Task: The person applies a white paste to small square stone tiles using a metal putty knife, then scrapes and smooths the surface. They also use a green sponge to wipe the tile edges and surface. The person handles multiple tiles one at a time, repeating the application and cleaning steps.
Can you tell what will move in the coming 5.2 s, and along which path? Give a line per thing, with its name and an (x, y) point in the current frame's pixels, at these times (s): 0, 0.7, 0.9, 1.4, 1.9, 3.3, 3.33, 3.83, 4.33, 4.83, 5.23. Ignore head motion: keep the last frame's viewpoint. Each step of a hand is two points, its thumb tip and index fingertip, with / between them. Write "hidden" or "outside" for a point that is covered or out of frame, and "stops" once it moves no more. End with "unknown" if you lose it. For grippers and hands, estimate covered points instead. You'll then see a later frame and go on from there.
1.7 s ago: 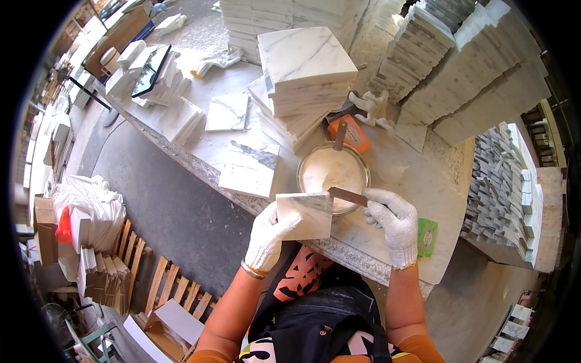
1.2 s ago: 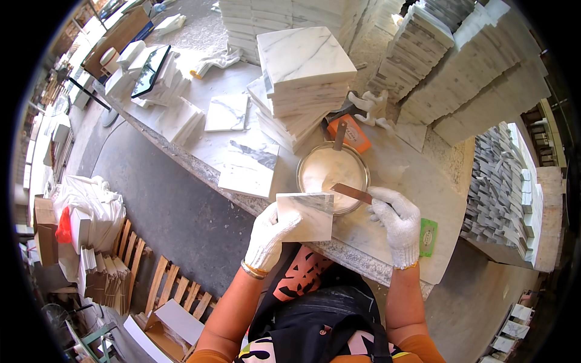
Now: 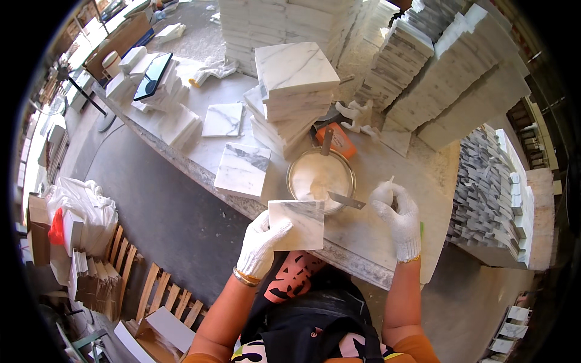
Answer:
small square marble tile: (297, 225) (301, 232) (301, 232) (302, 232) (302, 231) (295, 185) (294, 186) (290, 191) (292, 195) (297, 199) (296, 200)
metal putty knife blade: (346, 201) (346, 201) (346, 201) (346, 201) (346, 201) (343, 199) (344, 200) (345, 196) (348, 188) (341, 183) (342, 184)
small translucent squeeze bottle: (384, 193) (356, 220) (356, 220) (355, 220) (357, 216) (380, 171) stops
left hand: (289, 222)/(290, 212) (292, 229)/(295, 220) (293, 230)/(296, 219) (293, 230)/(295, 220) (293, 229)/(295, 219) (287, 195)/(284, 183) (286, 196)/(283, 183) (281, 201)/(276, 185) (285, 206)/(280, 189) (292, 209)/(287, 191) (292, 210)/(287, 192)
right hand: (375, 204)/(379, 189) (352, 232)/(356, 213) (353, 233)/(356, 214) (352, 231)/(355, 214) (354, 226)/(356, 210) (354, 204)/(359, 196) (352, 204)/(356, 196) (356, 199)/(355, 193) (366, 194)/(363, 187) (362, 190)/(361, 182) (360, 193)/(360, 182)

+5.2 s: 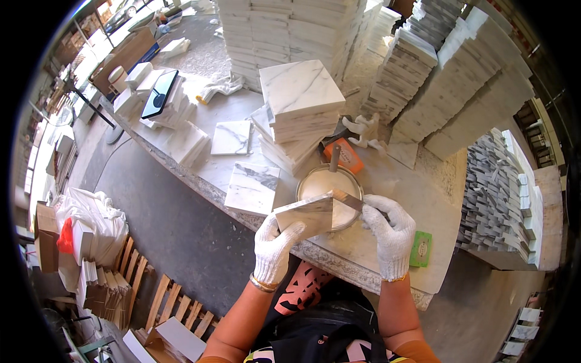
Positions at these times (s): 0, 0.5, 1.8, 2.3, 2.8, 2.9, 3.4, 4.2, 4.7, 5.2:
small square marble tile: (305, 218) (305, 217) (308, 221) (309, 222) (312, 228) stops
small translucent squeeze bottle: (384, 185) (384, 185) (384, 185) (384, 185) (391, 195) (392, 197) (369, 219) (366, 218) (366, 217) (390, 192)
left hand: (301, 227)/(296, 210) (300, 227)/(295, 209) (301, 232)/(298, 216) (302, 229)/(299, 212) (305, 230)/(303, 214) stops
right hand: (367, 209)/(368, 199) (366, 212)/(369, 201) (369, 199)/(367, 191) (384, 199)/(392, 195) (382, 197)/(385, 189) (382, 205)/(386, 192) (366, 230)/(370, 211) (360, 229)/(366, 211) (361, 229)/(366, 211) (386, 200)/(389, 189)

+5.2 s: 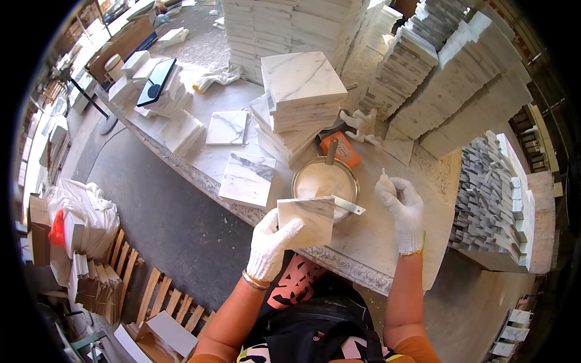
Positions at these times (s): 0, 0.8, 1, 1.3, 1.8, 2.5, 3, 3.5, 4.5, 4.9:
small square marble tile: (306, 222) (300, 227) (300, 228) (296, 229) (305, 222) (324, 228) (367, 270) (405, 285) (423, 276) (425, 278)
metal putty knife blade: (349, 205) (349, 205) (347, 205) (344, 207) (343, 204) (380, 209) (423, 261) (428, 303) (427, 283) (425, 288)
left hand: (298, 222)/(298, 210) (286, 225)/(291, 215) (284, 224)/(290, 217) (280, 227)/(286, 220) (287, 217)/(295, 210) (310, 224)/(318, 213) (360, 271)/(362, 254) (416, 281)/(413, 269) (407, 286)/(433, 264) (411, 288)/(434, 264)
right hand: (381, 194)/(385, 183) (384, 205)/(390, 196) (349, 209)/(354, 198) (353, 208)/(349, 203) (357, 212)/(358, 202) (385, 228)/(395, 212) (425, 276)/(426, 271) (429, 311)/(424, 310) (428, 293)/(431, 287) (424, 301)/(429, 292)

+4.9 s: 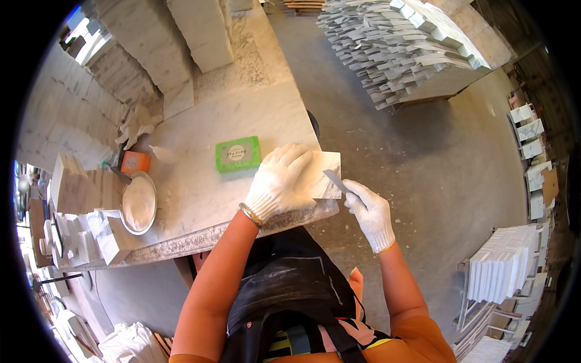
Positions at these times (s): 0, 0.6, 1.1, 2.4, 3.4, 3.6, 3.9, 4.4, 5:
small square marble tile: (316, 175) (317, 177) (318, 178) (319, 176) (315, 166) (316, 172) (313, 172) (288, 176) (288, 176)
metal putty knife blade: (337, 182) (334, 182) (338, 181) (355, 180) (352, 188) (343, 202) (361, 182) (304, 199) (223, 209)
left hand: (310, 199)/(310, 153) (312, 198)/(311, 154) (312, 198)/(311, 154) (308, 201)/(309, 154) (317, 185)/(306, 143) (317, 193)/(307, 146) (321, 185)/(308, 148) (288, 185)/(294, 190) (233, 206)/(242, 202)
right hand: (348, 196)/(346, 182) (342, 197)/(340, 183) (348, 196)/(346, 182) (362, 198)/(362, 180) (352, 204)/(356, 181) (342, 209)/(345, 185) (367, 201)/(369, 180) (318, 218)/(319, 185) (235, 169)/(231, 136)

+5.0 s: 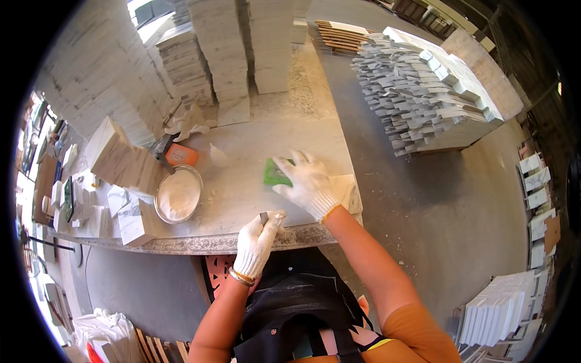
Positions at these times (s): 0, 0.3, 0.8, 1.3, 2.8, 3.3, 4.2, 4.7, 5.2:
small square marble tile: (342, 193) (342, 193) (356, 191) (357, 186) (354, 188) stops
metal putty knife blade: (264, 219) (306, 211) (344, 200) (350, 198) stops
green sponge block: (281, 172) (339, 159) (381, 213) (368, 192) (373, 204) (368, 190) (367, 193) (370, 199) (369, 192)
left hand: (276, 217)/(282, 216) (306, 215)/(308, 198) (338, 198)/(342, 182) stops
right hand: (279, 186)/(281, 156) (333, 171)/(341, 149) (389, 206)/(383, 198) (369, 188)/(369, 177) (372, 199)/(374, 185) (365, 188)/(371, 174) (369, 188)/(367, 177) (371, 196)/(370, 185) (368, 189)/(372, 176)

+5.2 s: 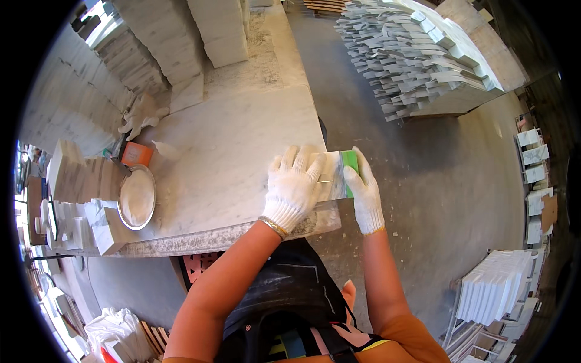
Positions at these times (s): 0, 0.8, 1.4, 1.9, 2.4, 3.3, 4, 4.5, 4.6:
green sponge block: (350, 172) (349, 171) (351, 186) (347, 180) (348, 172) (230, 177) stops
left hand: (317, 182)/(318, 159) (318, 182)/(319, 159) (317, 183)/(319, 161) (316, 182)/(318, 160) (316, 181)/(318, 161) (236, 231)/(232, 214) (303, 218)/(313, 196) (306, 217)/(315, 195) (314, 220)/(321, 196)
right hand: (347, 170)/(354, 152) (348, 169)/(352, 153) (348, 185)/(357, 163) (343, 178)/(354, 156) (345, 166)/(350, 152) (237, 176)/(247, 144) (345, 213)/(356, 187) (349, 226)/(354, 208) (349, 231)/(354, 213)

